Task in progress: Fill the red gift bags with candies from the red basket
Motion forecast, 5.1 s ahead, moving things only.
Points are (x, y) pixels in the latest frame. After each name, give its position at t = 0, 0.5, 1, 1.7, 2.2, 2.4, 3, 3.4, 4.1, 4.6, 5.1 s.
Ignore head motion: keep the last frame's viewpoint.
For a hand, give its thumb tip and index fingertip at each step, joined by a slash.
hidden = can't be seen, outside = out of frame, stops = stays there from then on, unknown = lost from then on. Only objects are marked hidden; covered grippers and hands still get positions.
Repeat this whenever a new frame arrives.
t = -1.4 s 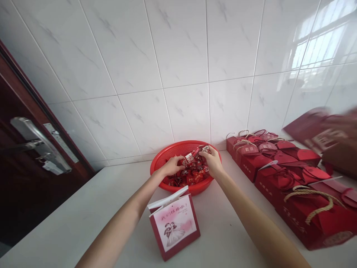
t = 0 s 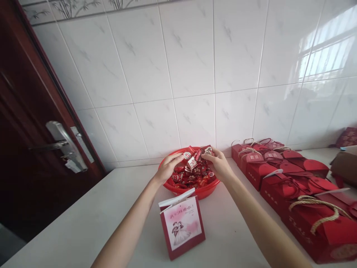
red gift bag with wedding couple picture: (182, 225) (182, 225) (182, 226) (183, 227) (185, 226) (185, 226) (185, 227) (185, 225) (213, 242) (213, 236) (218, 244)
handful of red wrapped candies: (203, 153) (201, 161) (197, 167) (182, 184) (184, 186) (183, 180) (178, 194) hidden hidden hidden hidden
left hand: (185, 156)/(189, 157) (178, 177)/(186, 170) (179, 203)/(182, 200) (181, 217)/(179, 208) (182, 217)/(187, 189) (181, 217)/(186, 188) (182, 218)/(186, 200) (182, 213)/(186, 190) (198, 207)/(198, 179) (202, 206)/(203, 197) (204, 212)/(208, 207)
right hand: (201, 155)/(201, 151) (196, 165)/(196, 159) (195, 173)/(191, 170) (185, 187)/(178, 189) (184, 189)/(177, 191) (180, 187)/(187, 190) (178, 196)/(177, 195) (190, 179)/(185, 178) (216, 207)/(211, 198) (223, 210)/(220, 202) (227, 204)/(223, 206)

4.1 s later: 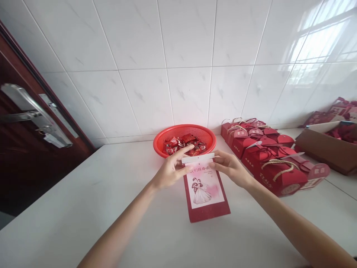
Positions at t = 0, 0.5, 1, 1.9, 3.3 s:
left hand: (195, 166)/(193, 147) (197, 167)/(197, 162) (198, 171)/(201, 168) (199, 168)/(199, 162) (200, 167)/(202, 165)
right hand: (210, 164)/(205, 160) (215, 168)/(211, 164) (217, 164)/(214, 167) (215, 168)/(215, 175) (217, 165)/(213, 166)

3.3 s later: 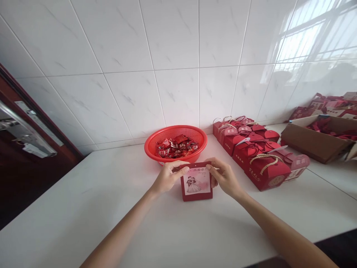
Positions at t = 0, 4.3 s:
red gift bag with wedding couple picture: (196, 182) (284, 140)
left hand: (190, 167)/(192, 165) (121, 166)/(119, 149)

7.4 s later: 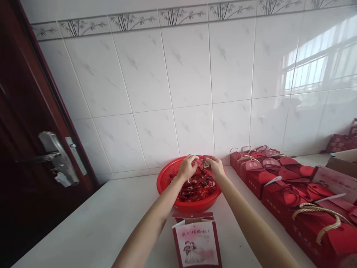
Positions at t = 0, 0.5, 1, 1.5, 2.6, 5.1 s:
left hand: (196, 164)/(201, 163) (196, 182)/(194, 178) (189, 174)/(190, 163) (193, 168)/(191, 161) (199, 158)/(200, 161) unknown
right hand: (203, 157)/(206, 160) (208, 158)/(210, 159) (209, 161)/(210, 161) (208, 162)/(209, 161) (204, 158)/(203, 160) (208, 165)/(212, 164)

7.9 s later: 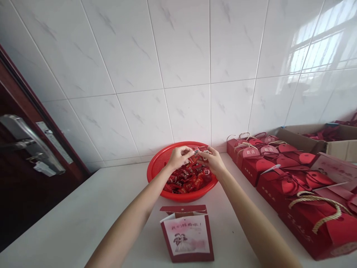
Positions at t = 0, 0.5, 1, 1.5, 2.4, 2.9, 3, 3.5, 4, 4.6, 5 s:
handful of red wrapped candies: (201, 152) (203, 153) (202, 153) (203, 153) (203, 153) (202, 153) (202, 153) (207, 148) (200, 156) (194, 167) (195, 174)
left hand: (195, 152)/(193, 153) (194, 171)/(192, 172) (191, 186)/(197, 180) (189, 171)/(194, 168) (183, 160)/(187, 153) (187, 178)/(189, 173) (188, 176)/(188, 173) (187, 153)/(187, 149) (185, 175)/(182, 156) (171, 209)/(170, 201) (176, 217)/(184, 220)
right hand: (196, 152)/(202, 151) (200, 149)/(207, 150) (200, 150)/(205, 151) (200, 149)/(206, 150) (201, 150)/(205, 150) (200, 150)/(205, 151) (200, 150)/(205, 151) (204, 145)/(208, 146) (192, 158)/(201, 158) (188, 179)/(196, 166) (189, 187)/(194, 173)

